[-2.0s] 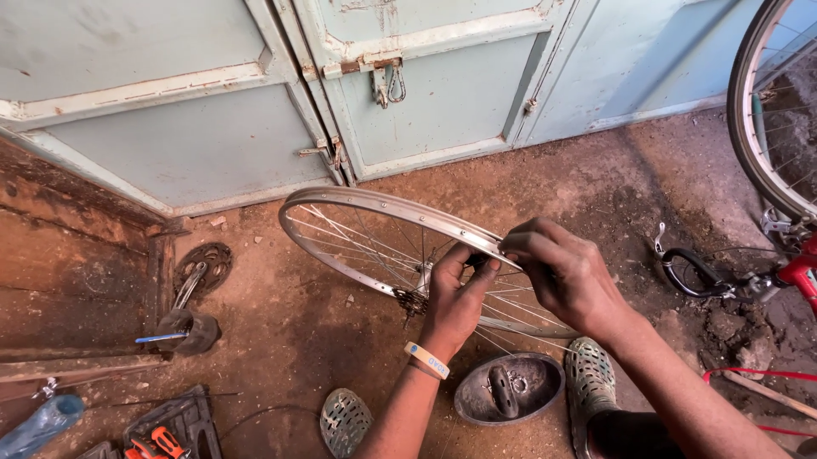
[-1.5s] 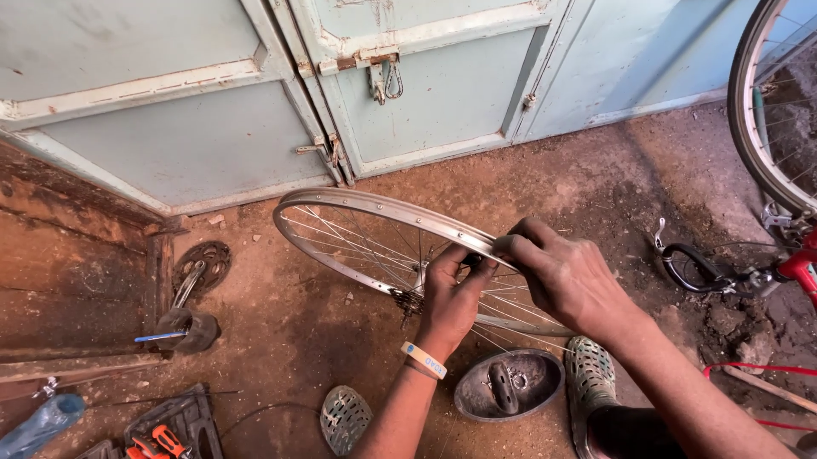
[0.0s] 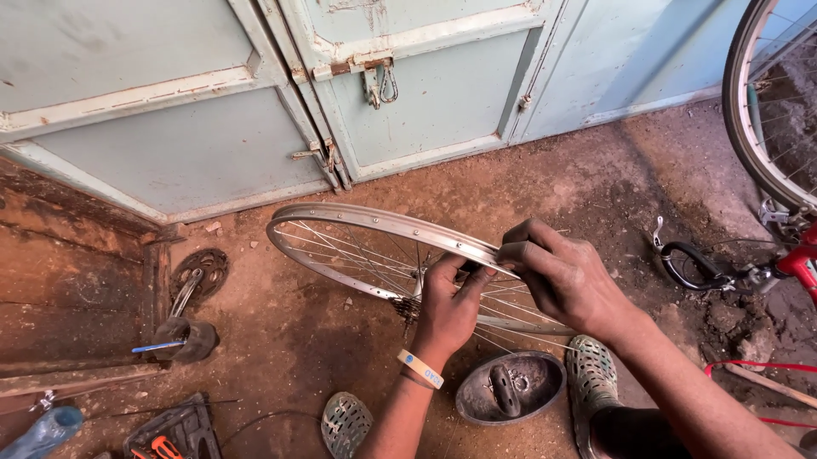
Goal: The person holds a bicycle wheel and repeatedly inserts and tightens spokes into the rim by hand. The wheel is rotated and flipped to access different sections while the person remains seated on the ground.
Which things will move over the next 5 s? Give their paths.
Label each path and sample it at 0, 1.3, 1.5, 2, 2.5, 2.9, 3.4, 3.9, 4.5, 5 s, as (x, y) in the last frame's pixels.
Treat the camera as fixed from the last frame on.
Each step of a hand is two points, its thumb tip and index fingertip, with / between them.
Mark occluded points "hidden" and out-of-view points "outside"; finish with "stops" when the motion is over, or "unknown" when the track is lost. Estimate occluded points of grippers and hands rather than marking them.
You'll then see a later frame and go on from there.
left hand: (495, 264)/(500, 261) (498, 265)/(509, 244) (497, 271)/(505, 246) (500, 267)/(511, 252) (497, 270)/(503, 257) (499, 269)/(506, 250) (495, 265)/(503, 248) (492, 265)/(503, 259) (492, 266)/(501, 253) (490, 262)/(502, 252)
right hand: (511, 256)/(500, 263) (514, 268)/(512, 276) (517, 266)/(513, 273) (513, 267)/(504, 272) (516, 267)/(504, 272) (515, 265)/(503, 270) (515, 266)/(505, 272) (515, 269)/(505, 275) stops

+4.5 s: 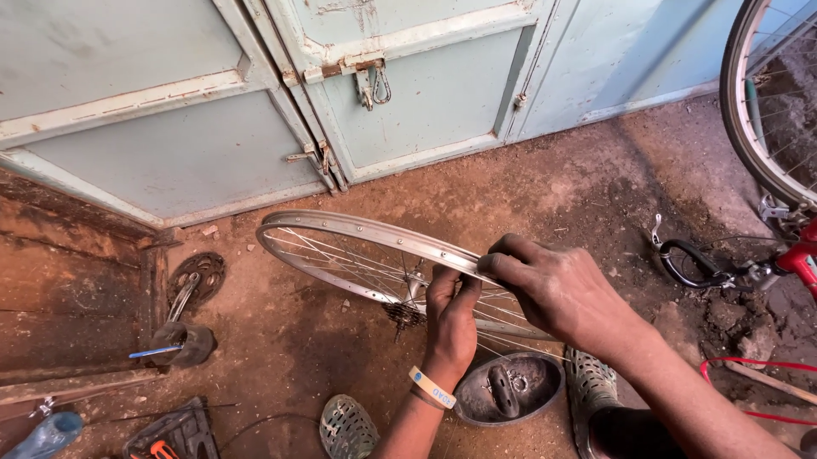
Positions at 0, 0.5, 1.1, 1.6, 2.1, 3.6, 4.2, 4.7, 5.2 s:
silver spoked bicycle wheel: (412, 279) (413, 278) (417, 274) (417, 275) (413, 279) (389, 271) (386, 268) stops
left hand: (484, 269)/(493, 255) (481, 265)/(494, 254) (480, 276)/(491, 263) (472, 268)/(484, 252) (471, 266)/(477, 244) (441, 268)/(451, 254) (440, 257)/(441, 250) (422, 251)/(422, 243) (414, 252)/(422, 250)
right hand: (501, 272)/(492, 279) (501, 273)/(491, 283) (515, 275)/(485, 268) (499, 270)/(496, 252) (495, 267)/(495, 252) (474, 281)/(472, 256) (479, 258)/(483, 219) (494, 240)/(495, 216) (494, 241)/(494, 220)

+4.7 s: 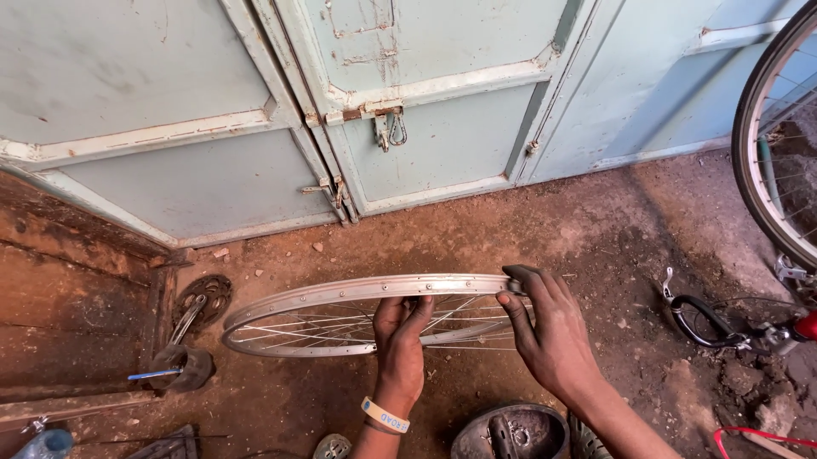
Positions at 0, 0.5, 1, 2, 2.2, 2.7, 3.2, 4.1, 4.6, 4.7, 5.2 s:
silver spoked bicycle wheel: (387, 316) (390, 316) (389, 317) (399, 313) (392, 316) (395, 316) (399, 316) (416, 314) (424, 342) (418, 344) (460, 322)
left hand: (431, 300)/(431, 292) (422, 299)/(430, 297) (429, 302)/(432, 293) (433, 304)/(438, 292) (424, 304)/(433, 293) (424, 322)/(431, 317) (449, 325)/(436, 327) (404, 341)/(417, 331) (415, 364)/(431, 350) (416, 362)/(431, 350) (432, 348)/(443, 354)
right hand: (503, 296)/(506, 270) (504, 297)/(504, 275) (504, 298)/(504, 275) (463, 342)/(470, 331) (503, 353)/(513, 342) (489, 326)/(493, 316) (490, 315)/(489, 305) (486, 329)/(498, 304) (485, 355)/(491, 327) (485, 355)/(493, 324) (496, 328)/(501, 299)

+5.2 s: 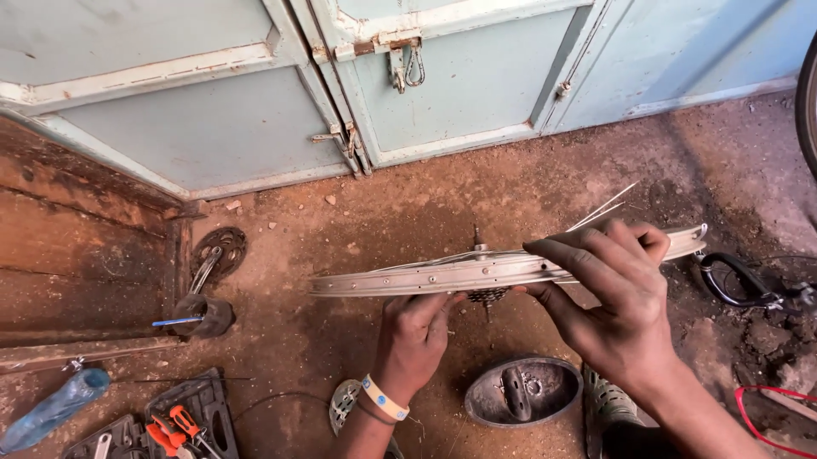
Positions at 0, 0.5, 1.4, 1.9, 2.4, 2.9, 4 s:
silver spoked bicycle wheel: (483, 272) (476, 287) (478, 291) (478, 304) (477, 303) (477, 305) (467, 300)
left hand: (450, 298)/(462, 305) (436, 330)/(430, 341) (432, 314)/(463, 279) (436, 322)/(460, 283) (431, 328)/(448, 288) (428, 321)/(446, 283) (410, 322)/(418, 266)
right hand: (524, 277)/(531, 246) (508, 322)/(507, 283) (510, 326)/(496, 299) (496, 331)/(489, 307) (481, 344)/(476, 304) (497, 333)/(483, 296) (477, 349)/(473, 289)

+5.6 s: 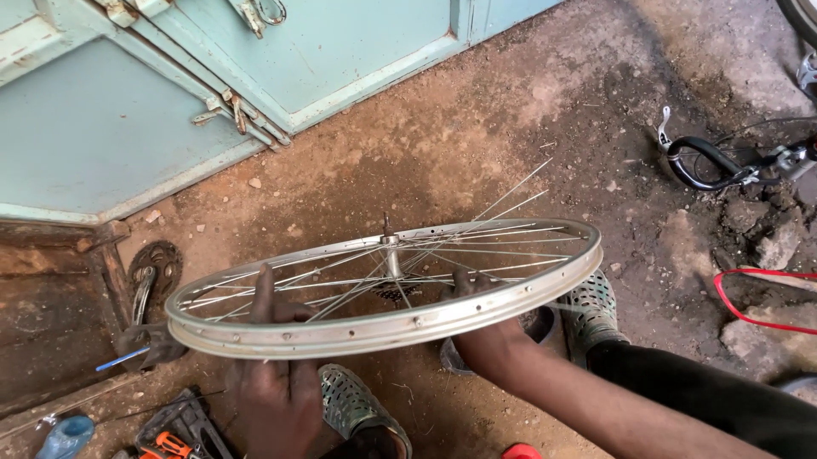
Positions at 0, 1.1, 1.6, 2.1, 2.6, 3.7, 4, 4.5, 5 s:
silver spoked bicycle wheel: (389, 283) (343, 252) (345, 261) (340, 257) (342, 266) (413, 295) (406, 299) (432, 341) (417, 360)
left hand: (305, 332)/(268, 280) (313, 266)/(324, 261) (385, 267)/(400, 249) (366, 266)/(388, 254) (349, 272)/(335, 228) (426, 364)/(412, 404) (412, 333)/(429, 278) (444, 369)/(464, 326) (458, 352)/(477, 312)
right hand: (485, 319)/(452, 297) (400, 271)/(430, 252) (383, 302)/(386, 272) (372, 280)/(393, 261) (474, 400)/(475, 378) (454, 349)/(452, 344) (457, 351)/(458, 347) (477, 361)/(472, 348) (516, 369)/(507, 356)

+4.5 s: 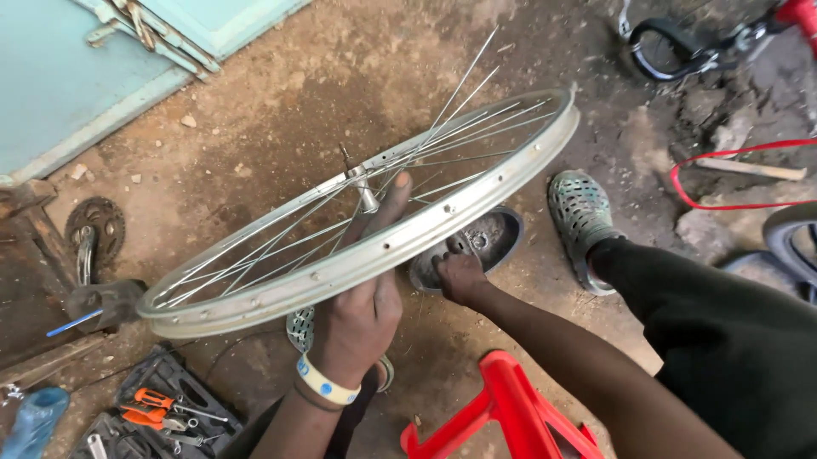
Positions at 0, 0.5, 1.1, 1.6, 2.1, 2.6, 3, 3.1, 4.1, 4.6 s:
silver spoked bicycle wheel: (370, 213) (354, 231) (262, 97) (154, 84) (83, 163) (53, 190) (112, 212) (118, 216) (89, 265) (82, 268)
small metal spoke nipple: hidden hidden hidden hidden hidden (285, 173) (267, 149) (269, 143) hidden hidden
left hand: (389, 243)/(402, 190) (400, 221)/(410, 162) (269, 71)/(303, 67) (138, 89)/(159, 67) (127, 136)/(135, 110) (53, 159)/(80, 158) (127, 165)/(142, 159) (137, 167)/(150, 159) (212, 209)/(201, 174) (204, 216)/(181, 152)
right hand: (449, 278)/(443, 267) (473, 253)/(465, 243) (449, 229)/(458, 224) (430, 179)/(410, 181) (396, 208)/(397, 200) (281, 176)/(300, 171) (275, 157)/(280, 144) (273, 147)/(278, 134) (19, 164)/(2, 171) (34, 172)/(27, 169)

